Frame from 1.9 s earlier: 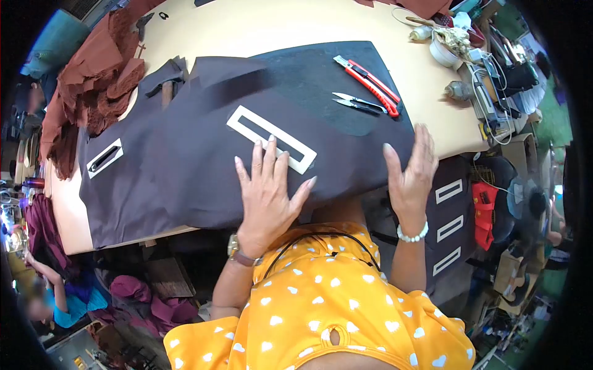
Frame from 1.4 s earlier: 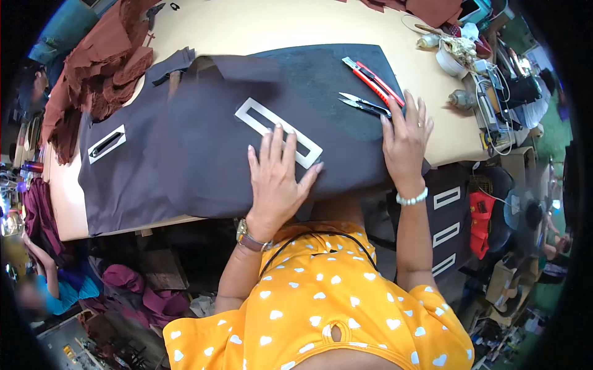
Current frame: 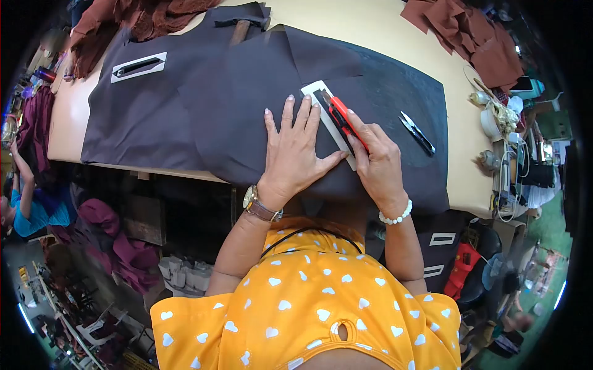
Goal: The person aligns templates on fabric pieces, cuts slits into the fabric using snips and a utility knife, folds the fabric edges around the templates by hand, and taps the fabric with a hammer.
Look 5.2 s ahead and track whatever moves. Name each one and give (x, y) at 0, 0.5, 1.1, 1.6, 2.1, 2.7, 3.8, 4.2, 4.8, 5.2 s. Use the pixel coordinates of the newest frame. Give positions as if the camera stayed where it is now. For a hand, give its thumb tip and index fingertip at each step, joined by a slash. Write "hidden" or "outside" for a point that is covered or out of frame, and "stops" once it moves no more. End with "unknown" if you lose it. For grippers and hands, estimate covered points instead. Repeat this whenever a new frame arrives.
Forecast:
dark fabric panel with white rectangular template: (273, 116) (273, 116) (273, 116) (273, 116) (273, 116) (296, 122) (317, 102) (314, 109) (316, 113) (318, 115)
red utility knife: (343, 118) (339, 118) (336, 100) (353, 124) (381, 170) (433, 109) (436, 120) stops
black thread snips: (418, 133) (418, 133) (418, 133) (418, 133) (418, 133) (418, 133) (354, 154) (360, 154) (362, 157) (357, 154)
left hand: (341, 154)/(314, 104) (341, 154)/(315, 104) (341, 153)/(315, 105) (340, 153)/(314, 105) (340, 152)/(314, 101) (225, 95)/(214, 84) (324, 109)/(315, 112) (334, 121)/(328, 117) (343, 132)/(333, 118) (346, 135)/(341, 125)
right hand: (354, 137)/(350, 112) (355, 138)/(349, 111) (355, 114)/(341, 95) (378, 149)/(360, 120) (399, 194)/(390, 168) (441, 116)/(448, 111) (360, 152)/(348, 146) (368, 150)/(365, 147) (371, 148)/(369, 149) (367, 152)/(369, 152)

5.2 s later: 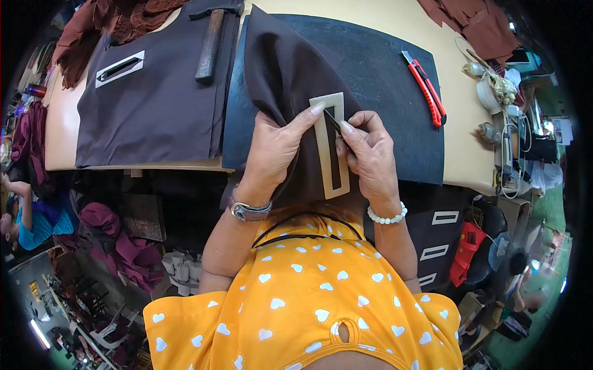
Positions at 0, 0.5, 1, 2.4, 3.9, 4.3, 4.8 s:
dark fabric panel with white rectangular template: (296, 92) (300, 99) (304, 103) (299, 95) (294, 83) (295, 91) (292, 101)
black thread snips: (337, 127) (347, 163) (354, 153) hidden hidden (356, 141) (365, 143)
left hand: (318, 106)/(315, 97) (327, 118)/(321, 112) (335, 125)/(329, 117) (315, 98)/(314, 83) (330, 78)/(328, 75) (329, 105)/(328, 97) (341, 121)/(343, 115)
right hand: (346, 123)/(350, 124) (361, 149)/(355, 151) (364, 146)/(366, 149) (366, 146)/(360, 139) (392, 139)/(373, 129) (366, 134)/(360, 129) (372, 135)/(371, 129)

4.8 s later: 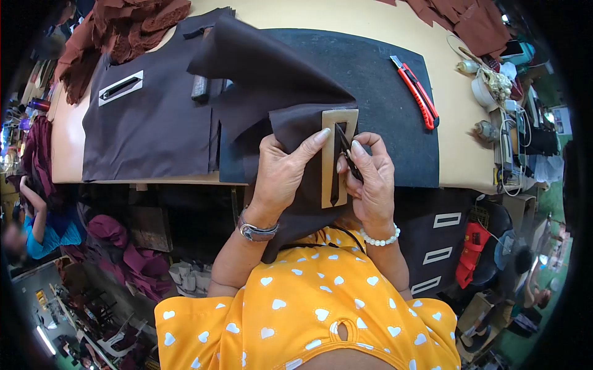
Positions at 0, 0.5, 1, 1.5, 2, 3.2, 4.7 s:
dark fabric panel with white rectangular template: (283, 116) (284, 111) (289, 119) (292, 116) (293, 112) (279, 115) (267, 132)
black thread snips: (349, 154) (349, 164) (345, 165) (350, 156) (403, 131) (411, 141) (411, 141)
left hand: (323, 134)/(326, 127) (319, 115)/(319, 110) (328, 136)/(324, 123) (330, 135)/(329, 118) (322, 125)/(324, 113) (297, 110)/(297, 99) (325, 156)/(333, 149)
right hand: (356, 145)/(356, 139) (359, 154)/(356, 154) (360, 155)/(358, 154) (359, 156)/(363, 155) (399, 134)/(407, 123) (336, 158)/(342, 132) (371, 157)/(372, 139)

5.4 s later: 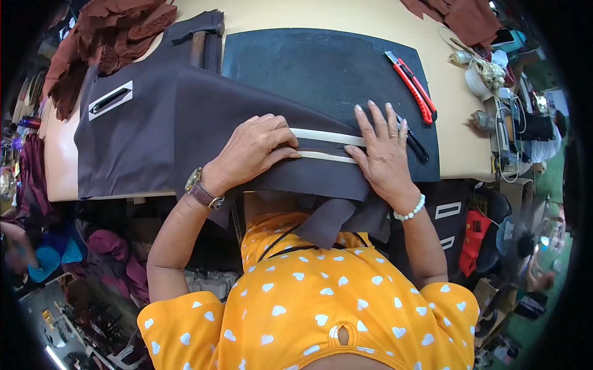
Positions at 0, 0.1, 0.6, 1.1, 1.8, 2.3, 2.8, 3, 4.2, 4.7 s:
dark fabric panel with white rectangular template: (287, 166) (287, 167) (266, 167) (232, 130) (308, 97) (312, 114) (309, 115) (307, 116) (291, 117) (280, 119)
left hand: (294, 154)/(288, 144) (294, 153)/(289, 144) (276, 152)/(265, 139) (280, 156)/(271, 150) (302, 135)/(311, 112) (332, 157)/(330, 138) (314, 163)/(314, 156) (314, 163)/(314, 156) (269, 185)/(256, 171) (226, 87)/(218, 70)
right hand: (348, 148)/(357, 109) (332, 145)/(340, 106) (294, 142)/(301, 98) (252, 114)/(258, 93) (445, 108)/(457, 101) (351, 149)/(346, 138) (352, 161)/(346, 148) (343, 144)/(345, 122) (269, 178)/(265, 143) (252, 76)/(251, 53)

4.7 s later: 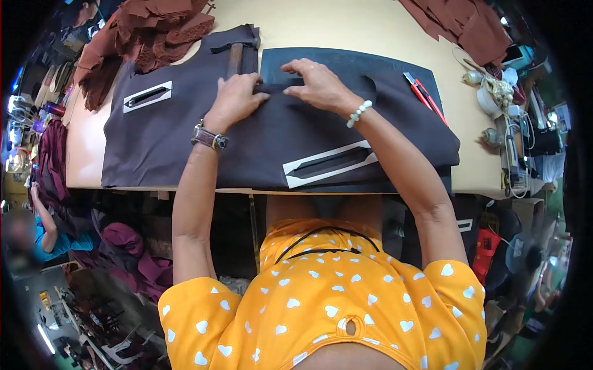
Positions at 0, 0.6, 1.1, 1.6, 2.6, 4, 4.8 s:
dark fabric panel with white rectangular template: (310, 129) (227, 126) (169, 38) (162, 81) (165, 130) (184, 122) (184, 122)
wooden-handled hammer: (235, 60) (235, 60) (235, 60) (235, 60) (235, 60) (243, 47) (250, 53)
left hand: (263, 96)/(257, 81) (117, 92)/(113, 90) unknown
right hand: (288, 89)/(287, 68) (332, 53)/(335, 53) unknown

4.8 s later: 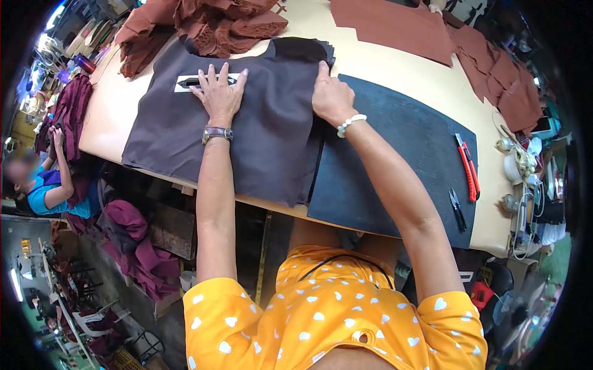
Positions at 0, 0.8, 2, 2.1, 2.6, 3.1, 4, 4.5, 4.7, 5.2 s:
wooden-handled hammer: (324, 72) (289, 91) (287, 95) (287, 95) (287, 95) (287, 95) (287, 95) hidden hidden hidden
dark fabric panel with white rectangular template: hidden hidden (420, 335) (420, 333) (426, 342) (441, 253) (391, 260) (397, 193) (364, 184) (368, 174)
left hand: (246, 75)/(224, 63) (253, 80)/(227, 64) (244, 78)/(222, 63) (241, 76)/(218, 62) (254, 69)/(225, 46) (430, 232)/(431, 230) (382, 246)/(372, 246) (420, 64)/(424, 60) (394, 92)/(400, 64) (407, 217)/(417, 186)
right hand: (318, 92)/(327, 68) (289, 107)/(286, 83) (444, 318)/(448, 321) (441, 318)/(444, 322) (471, 345)/(477, 340) (468, 253)/(477, 251) (419, 287)/(428, 279) (433, 221)/(442, 219) (419, 192)/(425, 187) (461, 207)/(465, 198)

